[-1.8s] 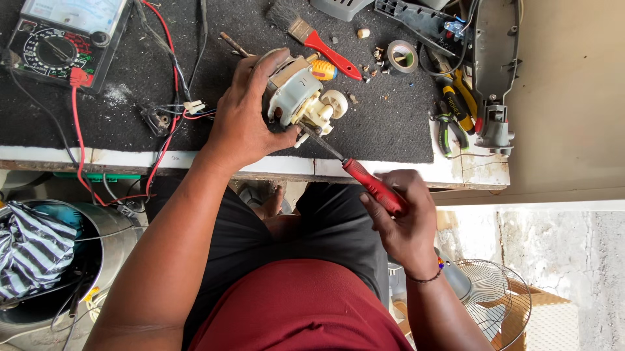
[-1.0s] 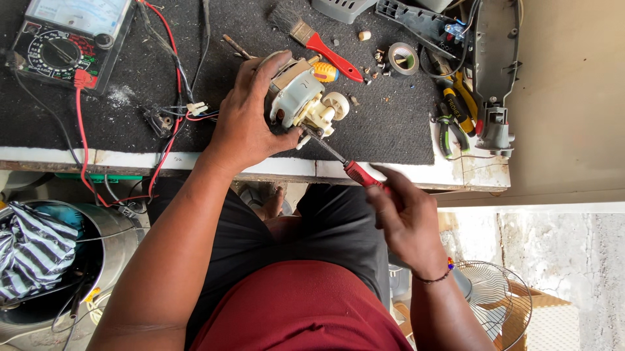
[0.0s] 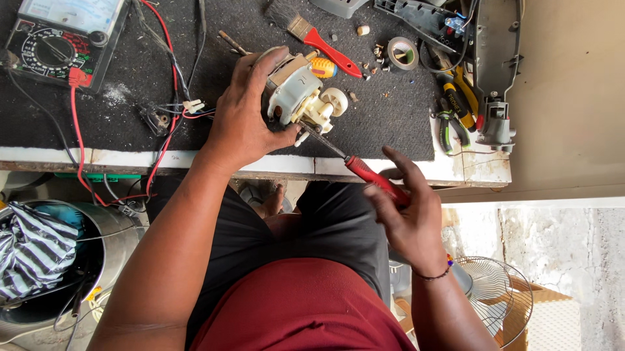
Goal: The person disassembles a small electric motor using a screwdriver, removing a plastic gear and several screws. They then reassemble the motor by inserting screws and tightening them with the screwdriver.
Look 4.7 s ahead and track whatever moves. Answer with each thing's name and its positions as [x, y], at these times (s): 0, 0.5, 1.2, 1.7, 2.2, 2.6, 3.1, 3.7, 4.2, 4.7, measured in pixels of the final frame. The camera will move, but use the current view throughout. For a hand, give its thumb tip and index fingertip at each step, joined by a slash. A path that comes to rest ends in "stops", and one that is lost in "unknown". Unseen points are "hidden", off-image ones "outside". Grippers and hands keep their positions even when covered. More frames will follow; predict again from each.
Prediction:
grey metal electric motor: [290, 86] [289, 87] [293, 82] [295, 83] [294, 81] [296, 80] [295, 71] stops
red-handled screwdriver: [358, 169] [359, 169] [359, 171] [360, 170] [358, 172] [371, 178] [443, 114] [433, 102] stops
cream plastic gearbox: [321, 109] [321, 110] [326, 111] [326, 112] [327, 111] [327, 111] [342, 109] stops
left hand: [294, 128]/[284, 52] [295, 127]/[283, 53] [303, 120]/[311, 119] [300, 121]/[303, 124] [305, 120]/[303, 123] [302, 119]/[303, 123] [337, 83]/[350, 82] [361, 44]/[368, 47] [352, 48]/[359, 50] [367, 34]/[338, 18]
right hand: [368, 187]/[385, 149] [368, 192]/[388, 177] [370, 189]/[375, 169] [371, 192]/[380, 177] [366, 194]/[375, 177] [383, 200]/[395, 186] [444, 141]/[441, 138] [432, 126]/[429, 123] stops

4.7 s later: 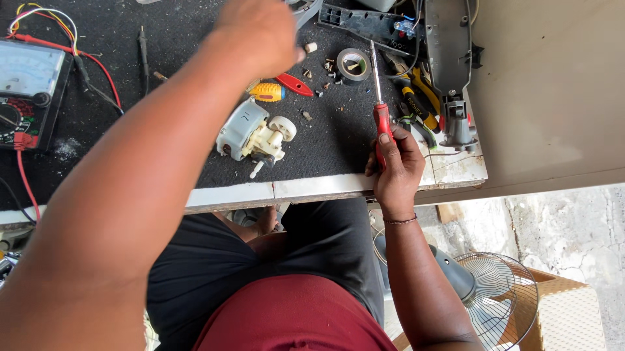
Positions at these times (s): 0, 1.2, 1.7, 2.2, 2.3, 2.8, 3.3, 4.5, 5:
grey metal electric motor: [239, 125] [205, 109] [200, 119] [204, 135] [207, 135] [211, 134] [224, 117] [207, 145] [209, 142]
red-handled screwdriver: [381, 113] [377, 114] [377, 116] [371, 117] [371, 118] [368, 119] [368, 119] [318, 193] [309, 200]
cream plastic gearbox: [269, 140] [247, 111] [245, 123] [248, 150] [251, 149] [253, 152] [262, 141] [245, 168] [246, 167]
left hand: [306, 56]/[276, 43] [250, 126]/[206, 79] [252, 136]/[200, 104] [246, 155]/[183, 123] [246, 163]/[151, 90] [245, 161]/[191, 101] [250, 148]/[198, 88] [244, 182]/[196, 121] [245, 178]/[221, 111]
right hand: [384, 136]/[383, 131] [381, 138]/[381, 134] [380, 139]/[380, 136] [377, 141]/[378, 139] [376, 142]/[377, 137] [374, 143]/[374, 138] [373, 141]/[374, 136] [333, 212]/[335, 198] [323, 219]/[323, 203]

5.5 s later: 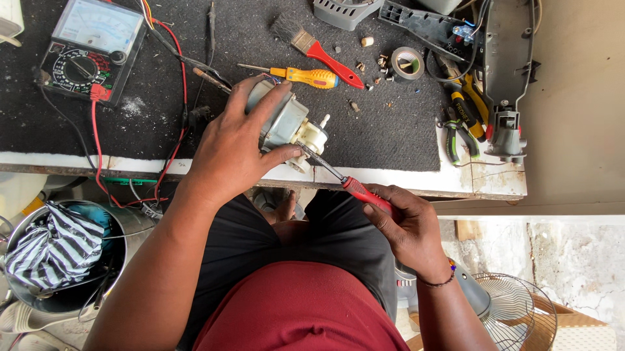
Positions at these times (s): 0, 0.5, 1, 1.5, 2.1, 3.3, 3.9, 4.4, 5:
red-handled screwdriver: [353, 186] [354, 180] [352, 176] [358, 171] [356, 176] [363, 170] stops
right hand: [366, 208]/[362, 191] [363, 199]/[355, 178] [356, 191]/[360, 169] [367, 190]/[375, 170] [387, 187]/[383, 207] [388, 190]/[398, 160] [389, 188]/[396, 155] [391, 185]/[384, 202] [378, 203]/[386, 180]

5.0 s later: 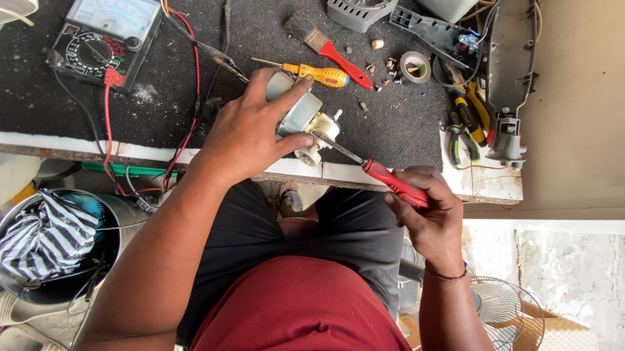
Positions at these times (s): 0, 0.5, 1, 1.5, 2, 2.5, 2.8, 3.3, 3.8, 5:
red-handled screwdriver: [372, 169] [371, 168] [370, 169] [374, 171] [414, 148] [401, 146] [398, 147] [379, 137] [343, 119] [408, 104]
left hand: [309, 142]/[308, 81] [310, 141]/[307, 82] [309, 142]/[309, 79] [308, 146]/[319, 91] [309, 141]/[316, 132] [312, 139]/[318, 135] [313, 142]/[320, 137] [328, 132]/[325, 132] [328, 128]/[319, 135] [307, 123]/[318, 93]
right hand: [387, 199]/[396, 177] [390, 197]/[398, 179] [387, 195]/[398, 164] [389, 196]/[395, 182] [423, 179]/[426, 162] [406, 178]/[403, 160] [397, 183]/[390, 160] [342, 161]/[351, 139] [323, 141]/[350, 153] [407, 117]/[416, 109]

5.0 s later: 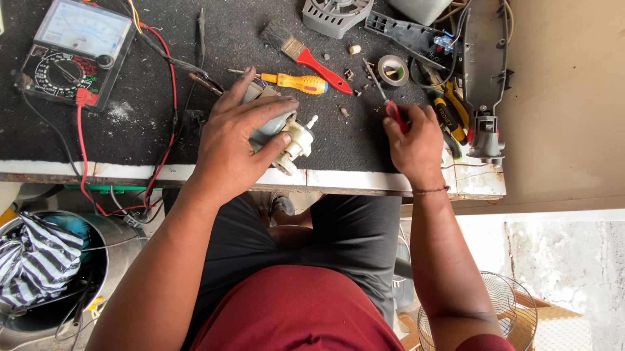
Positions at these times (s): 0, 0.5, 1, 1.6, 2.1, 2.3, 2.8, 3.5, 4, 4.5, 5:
grey metal electric motor: [264, 112] [269, 116] [261, 119] [263, 123] [269, 123] [267, 122] [258, 119] [251, 120] [258, 125] [257, 118] [246, 112]
red-handled screwdriver: [390, 107] [390, 115] [386, 120] stops
cream plastic gearbox: [296, 142] [296, 148] [290, 145] [348, 144] [366, 141] [365, 138] [324, 29] [297, 25] stops
left hand: [286, 134]/[295, 104] [264, 140]/[297, 103] [259, 123]/[285, 101] [259, 121]/[286, 103] [256, 123]/[283, 108] [256, 124]/[283, 108] [254, 126]/[281, 109] [259, 126]/[248, 75] [279, 160]/[231, 94] [270, 154]/[233, 85] [243, 154]/[242, 101]
right hand: [388, 120]/[396, 112] [381, 126]/[392, 107] [277, 159]/[295, 128] [358, 157]/[352, 126] [382, 156]/[363, 120] [383, 150]/[356, 124] [324, 46]/[328, 3] [297, 49]/[309, 13] [271, 164]/[288, 109] [303, 154]/[303, 115] [334, 32]/[275, 41]

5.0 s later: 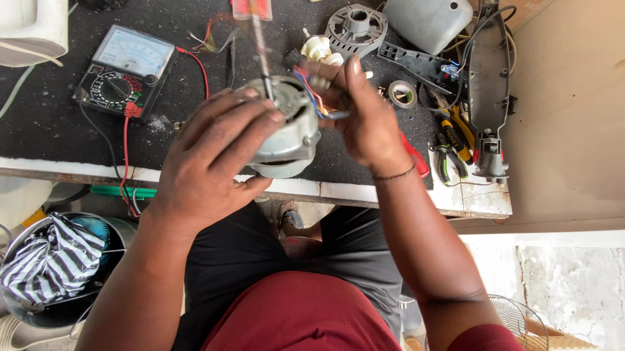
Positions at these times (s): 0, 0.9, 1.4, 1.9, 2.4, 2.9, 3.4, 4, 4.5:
grey metal electric motor: [277, 125] [274, 144] [293, 140] [298, 147] stops
left hand: [270, 161]/[277, 116] [281, 166]/[262, 117] [294, 167]/[291, 107] [271, 115]/[262, 94] [294, 105]/[299, 89] [297, 103]/[300, 96] [295, 106]/[302, 96] [291, 99]/[294, 86] [295, 100]/[296, 84]
right hand: [355, 62]/[302, 66] [301, 101]/[302, 77] [301, 164]/[318, 110] [298, 177]/[316, 114] [302, 174]/[320, 112] stops

